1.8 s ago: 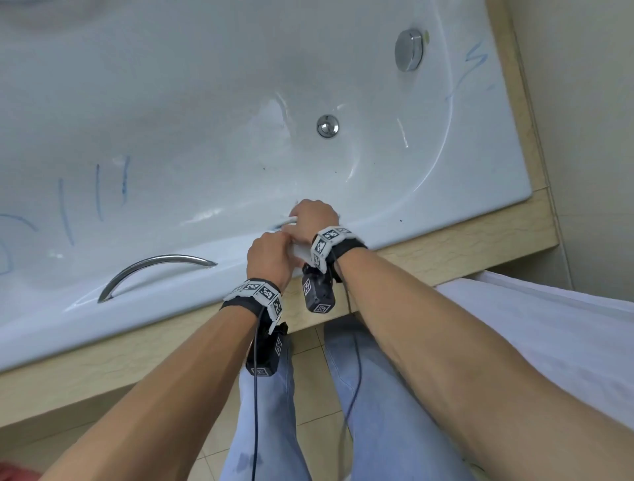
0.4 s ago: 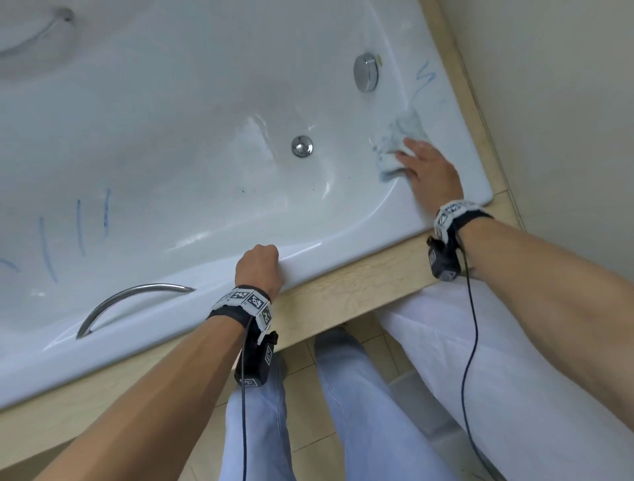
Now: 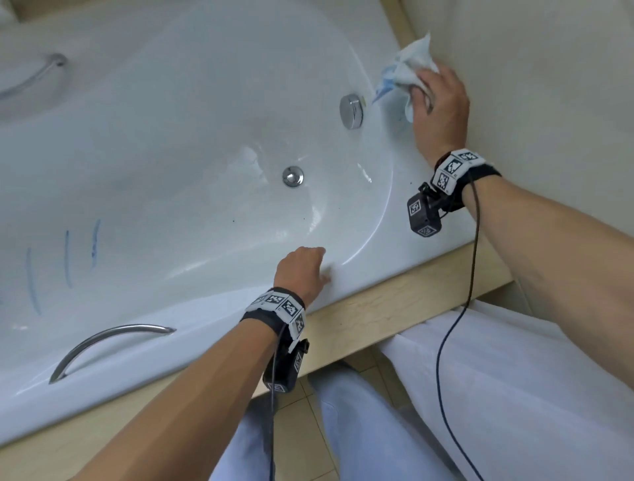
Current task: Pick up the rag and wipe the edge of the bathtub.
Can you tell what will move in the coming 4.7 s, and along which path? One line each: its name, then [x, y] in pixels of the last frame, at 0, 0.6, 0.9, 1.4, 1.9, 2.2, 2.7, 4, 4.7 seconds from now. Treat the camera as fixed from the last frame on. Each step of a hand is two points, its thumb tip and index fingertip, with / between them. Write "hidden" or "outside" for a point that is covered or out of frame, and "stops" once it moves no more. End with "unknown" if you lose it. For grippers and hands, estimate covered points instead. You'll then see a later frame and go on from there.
white and blue rag: [407, 75] [407, 115] [403, 179] [404, 83] [421, 183] [417, 225] [437, 203] [267, 278] [193, 303]
left hand: [327, 274]/[318, 257] [326, 292]/[317, 276] [331, 286]/[310, 272] [325, 288]/[308, 274] [326, 289]/[309, 273] [327, 288]/[311, 276] [325, 292]/[315, 283] [229, 321]/[217, 293] [144, 316]/[148, 303]
right hand: [416, 88]/[417, 73] [408, 144]/[403, 122] [408, 208]/[396, 190] [409, 96]/[409, 91] [418, 208]/[420, 182] [421, 256]/[416, 241] [427, 227]/[432, 220] [264, 273]/[269, 266] [196, 297]/[199, 295]

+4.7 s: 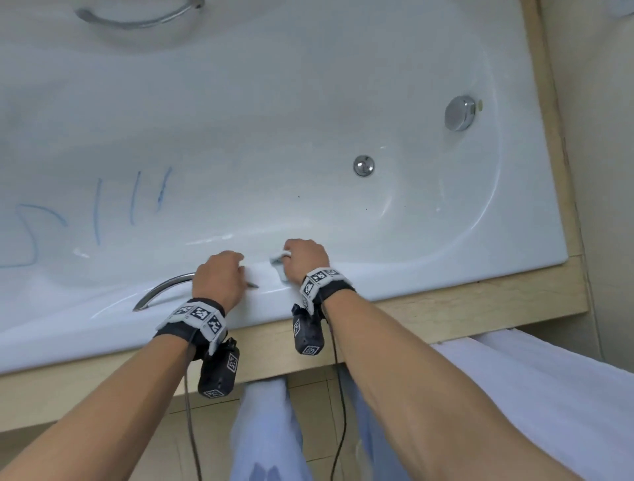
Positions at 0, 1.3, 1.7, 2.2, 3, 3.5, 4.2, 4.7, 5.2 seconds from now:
white and blue rag: [281, 264] [94, 303] outside outside outside outside outside outside outside
left hand: [239, 266]/[241, 255] outside outside outside outside outside outside outside outside
right hand: [286, 259]/[286, 258] [71, 316]/[85, 306] outside outside outside outside outside outside outside

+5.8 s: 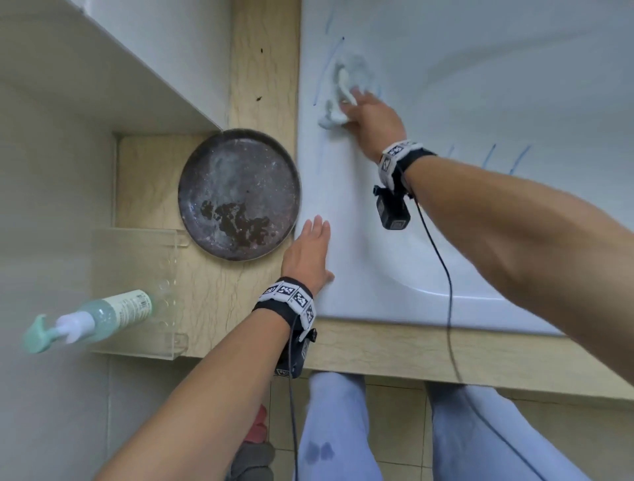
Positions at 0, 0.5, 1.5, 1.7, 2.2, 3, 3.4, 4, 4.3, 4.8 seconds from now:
white and blue rag: [346, 89] [332, 91] outside outside outside [302, 76] [298, 105] [329, 72] outside outside
left hand: [331, 275]/[324, 217] [308, 265]/[329, 215] [326, 212]/[329, 161] [330, 214]/[328, 162] [330, 211]/[330, 158] [330, 210]/[329, 157] [331, 211]/[330, 156] [329, 214]/[330, 157] [331, 214]/[330, 158] [328, 210]/[331, 156]
right hand: [340, 125]/[334, 103] [333, 126]/[318, 110] outside outside outside [320, 103]/[300, 92] [308, 129]/[290, 121] [328, 107]/[316, 82] [334, 22]/outside [345, 1]/outside

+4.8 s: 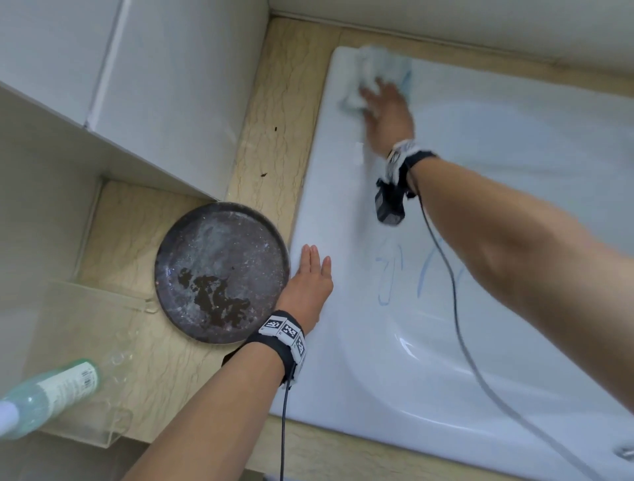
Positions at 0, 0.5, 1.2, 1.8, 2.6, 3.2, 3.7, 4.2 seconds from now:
white and blue rag: [377, 75] [355, 166] [411, 211] [383, 208] [395, 244] [392, 261] [391, 279] [390, 298]
left hand: [312, 306]/[325, 252] [314, 310]/[324, 252] [336, 284]/[347, 194] [340, 286]/[349, 193] [341, 286]/[353, 192] [341, 288]/[354, 193] [342, 290]/[357, 193] [367, 269]/[375, 173]
right hand: [364, 110]/[360, 88] [340, 197]/[342, 171] [419, 210]/[423, 200] [371, 227]/[375, 209] [387, 249]/[388, 242] [385, 271]/[385, 265] [384, 293]/[382, 292] [385, 311]/[389, 305]

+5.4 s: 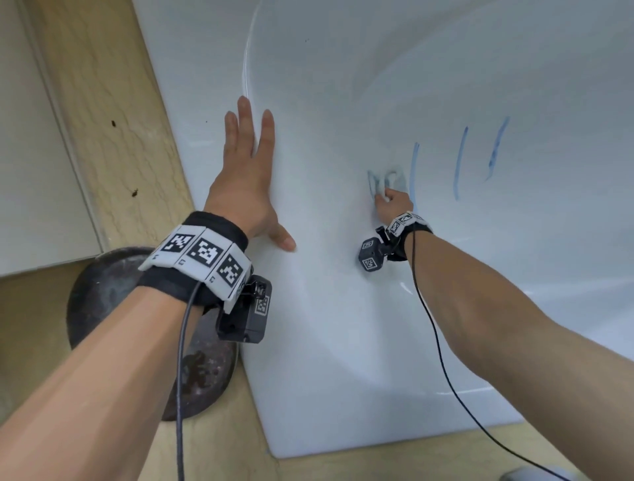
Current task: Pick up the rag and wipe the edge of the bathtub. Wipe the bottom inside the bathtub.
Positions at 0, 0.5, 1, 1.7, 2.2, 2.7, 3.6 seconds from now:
white and blue rag: [386, 183] [377, 182] [389, 250] [414, 351] [540, 259] [516, 222] [451, 133]
left hand: [297, 246]/[266, 108] [302, 246]/[266, 112] [302, 250]/[254, 136] [377, 399]/[336, 312] [512, 423]/[468, 335] [526, 332]/[474, 297] [438, 311]/[423, 254]
right hand: [378, 194]/[378, 193] [372, 191]/[371, 187] [389, 266]/[391, 262] [425, 361]/[421, 342] [538, 259]/[529, 248] [520, 210]/[519, 214] [455, 158]/[443, 135]

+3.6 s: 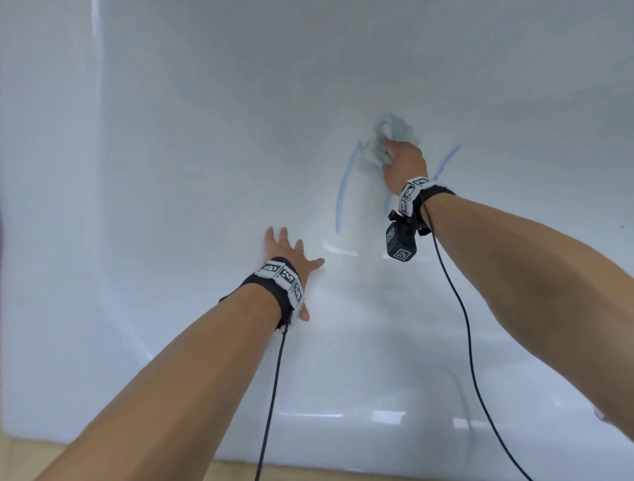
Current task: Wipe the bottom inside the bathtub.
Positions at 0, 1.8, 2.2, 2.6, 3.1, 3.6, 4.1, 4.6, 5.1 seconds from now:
white and blue rag: [390, 137] [336, 205] [339, 194] [358, 151] [449, 82] [415, 141] [429, 118] [408, 132] [382, 156]
left hand: [310, 320]/[323, 257] [312, 310]/[316, 275] [314, 299]/[315, 273] unknown
right hand: [389, 165]/[384, 137] [350, 212]/[327, 210] [349, 216]/[329, 211] [372, 174]/[350, 164] [456, 109]/[450, 84] [413, 163]/[404, 144] [418, 139]/[416, 128] [403, 152]/[398, 138] [388, 177]/[374, 163]

